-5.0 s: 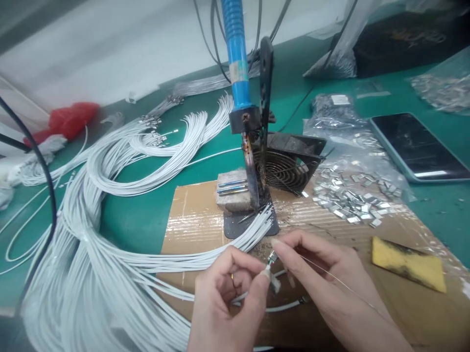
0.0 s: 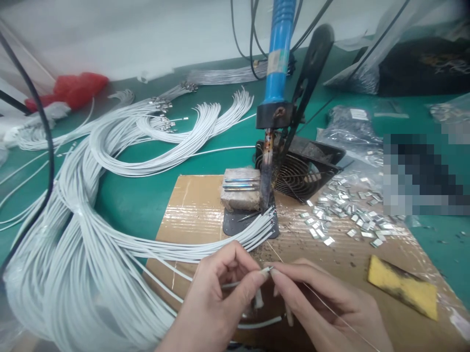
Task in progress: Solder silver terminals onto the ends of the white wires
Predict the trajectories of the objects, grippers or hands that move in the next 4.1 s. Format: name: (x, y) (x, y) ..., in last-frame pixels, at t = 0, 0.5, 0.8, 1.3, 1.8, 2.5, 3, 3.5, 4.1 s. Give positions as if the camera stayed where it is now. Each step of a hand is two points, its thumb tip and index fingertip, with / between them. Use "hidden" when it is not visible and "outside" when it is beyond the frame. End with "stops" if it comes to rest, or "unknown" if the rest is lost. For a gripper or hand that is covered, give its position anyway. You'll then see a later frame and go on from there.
thin solder wire: (323, 302) (330, 302) (315, 289) (338, 292) (296, 293) (348, 308) (384, 318) (339, 289) (336, 291)
white wire: (234, 285) (238, 281) (240, 286) (239, 279) (235, 268) (237, 269) (237, 262) (238, 264) (241, 267)
left hand: (267, 268)/(255, 285) (276, 273)/(258, 287) (273, 287)/(253, 300) (263, 260)/(254, 285) (268, 251)/(254, 261) (276, 262)/(259, 270) (268, 250)/(258, 258) (270, 256)/(260, 263) (270, 261)/(260, 268)
right hand: (268, 278)/(262, 269) (276, 274)/(268, 277) (270, 291)/(273, 309) (268, 272)/(270, 281) (266, 263)/(259, 268) (310, 239)/(314, 263) (320, 256)/(312, 249) (281, 252)/(275, 254) (273, 255)/(270, 266)

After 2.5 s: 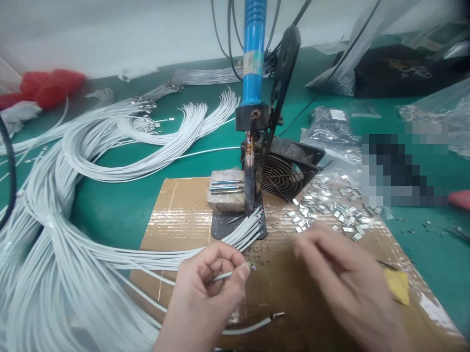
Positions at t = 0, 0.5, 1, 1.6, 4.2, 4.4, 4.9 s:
thin solder wire: (331, 306) (364, 311) (322, 288) (319, 291) hidden (297, 247) (300, 248)
white wire: (223, 276) (224, 268) (224, 270) (228, 273) (222, 225) stops
small silver terminal: hidden hidden (266, 256) (258, 259) (251, 219) stops
left hand: (262, 266)/(247, 275) (255, 254)/(245, 262) (256, 260)/(247, 267) (257, 264)/(247, 273) (247, 217)/(242, 223) stops
right hand: (295, 239)/(300, 263) (305, 255)/(298, 248) (267, 254)/(262, 257) (259, 259)/(257, 269) unknown

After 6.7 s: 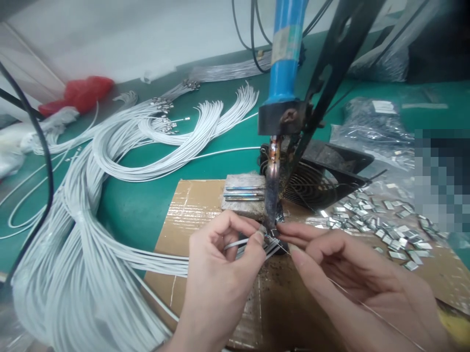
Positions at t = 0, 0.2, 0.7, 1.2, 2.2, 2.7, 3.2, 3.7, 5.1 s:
thin solder wire: (340, 287) (340, 288) (341, 291) (340, 291) (338, 290) (335, 287) (334, 294) (334, 293) (378, 296)
white wire: (236, 243) (237, 243) (237, 243) (237, 243) (236, 244) (237, 246) (237, 246) (238, 247) (242, 279)
small silver terminal: (273, 239) (273, 238) (272, 236) (272, 235) (272, 235) (273, 234) (272, 236) (273, 235) (283, 266)
left hand: (264, 233)/(263, 241) (264, 233)/(262, 241) (262, 235)/(260, 242) (262, 234)/(262, 243) (262, 233)/(261, 244) (265, 237)/(263, 245) (265, 237)/(263, 246) (266, 235)/(263, 243) (273, 269)/(266, 282)
right hand: (290, 248)/(309, 266) (290, 248)/(304, 276) (290, 248)/(302, 276) (283, 246)/(300, 265) (286, 246)/(296, 272) (287, 246)/(294, 269) (289, 251)/(293, 274) (285, 248)/(290, 269) (389, 261)/(334, 268)

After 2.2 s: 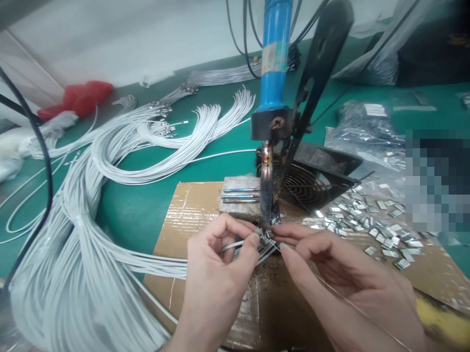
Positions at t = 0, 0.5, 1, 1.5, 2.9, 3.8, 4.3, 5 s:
yellow sponge with burn marks: (442, 319) (442, 319) (442, 319) (442, 319) (442, 319) (442, 319) (444, 323) (448, 331)
thin solder wire: (330, 287) (327, 285) (327, 292) (327, 291) (370, 293) hidden hidden (337, 315)
white wire: (234, 245) (234, 247) (234, 247) (235, 248) (239, 279) (240, 312) (239, 310) (231, 262)
small silver terminal: (268, 236) (269, 235) (268, 236) (269, 236) (279, 266) (284, 295) (282, 291) (268, 247)
left hand: (258, 233)/(257, 244) (261, 238)/(259, 245) (261, 238)/(259, 246) (262, 236)/(259, 243) (270, 269)/(263, 282) (258, 301)/(265, 320) (273, 301)/(266, 316) (264, 254)/(252, 258)
right hand: (282, 247)/(291, 271) (282, 246)/(289, 269) (284, 251)/(288, 273) (280, 248)/(286, 269) (379, 259)/(328, 267) unknown

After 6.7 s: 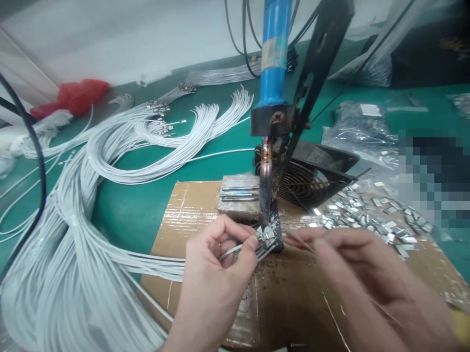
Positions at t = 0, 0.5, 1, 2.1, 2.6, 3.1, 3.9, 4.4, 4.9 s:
yellow sponge with burn marks: (461, 332) (368, 297) (317, 276) (271, 253) (389, 316) stops
thin solder wire: hidden hidden (454, 340) (364, 297) hidden hidden (438, 332) (364, 343) outside
white wire: (231, 251) hidden hidden (274, 307) stops
white wire: hidden hidden hidden hidden hidden (251, 283) (248, 305) (237, 315) (235, 319)
small silver terminal: (269, 235) hidden hidden (288, 287) (288, 287) (288, 287) (288, 287) hidden hidden
left hand: (264, 243)/(255, 247) outside (253, 319)/(249, 321) (243, 248)/(248, 246) (226, 294)/(229, 305) (215, 289)/(227, 295) (278, 287)/(274, 296) (280, 291)/(269, 309) (281, 297)/(271, 323)

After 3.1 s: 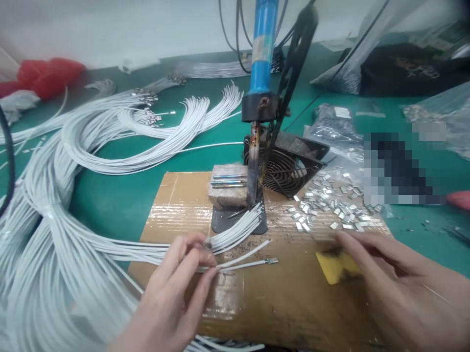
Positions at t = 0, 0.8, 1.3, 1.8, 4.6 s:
thin solder wire: hidden (377, 278) (326, 290) (324, 298) (316, 292)
white wire: (239, 259) (235, 276) (226, 283) (225, 285) (223, 275)
left hand: (206, 267)/(217, 271) (262, 258)/(259, 268) (264, 260)/(254, 276) (264, 263)/(255, 285) (256, 253)/(247, 267)

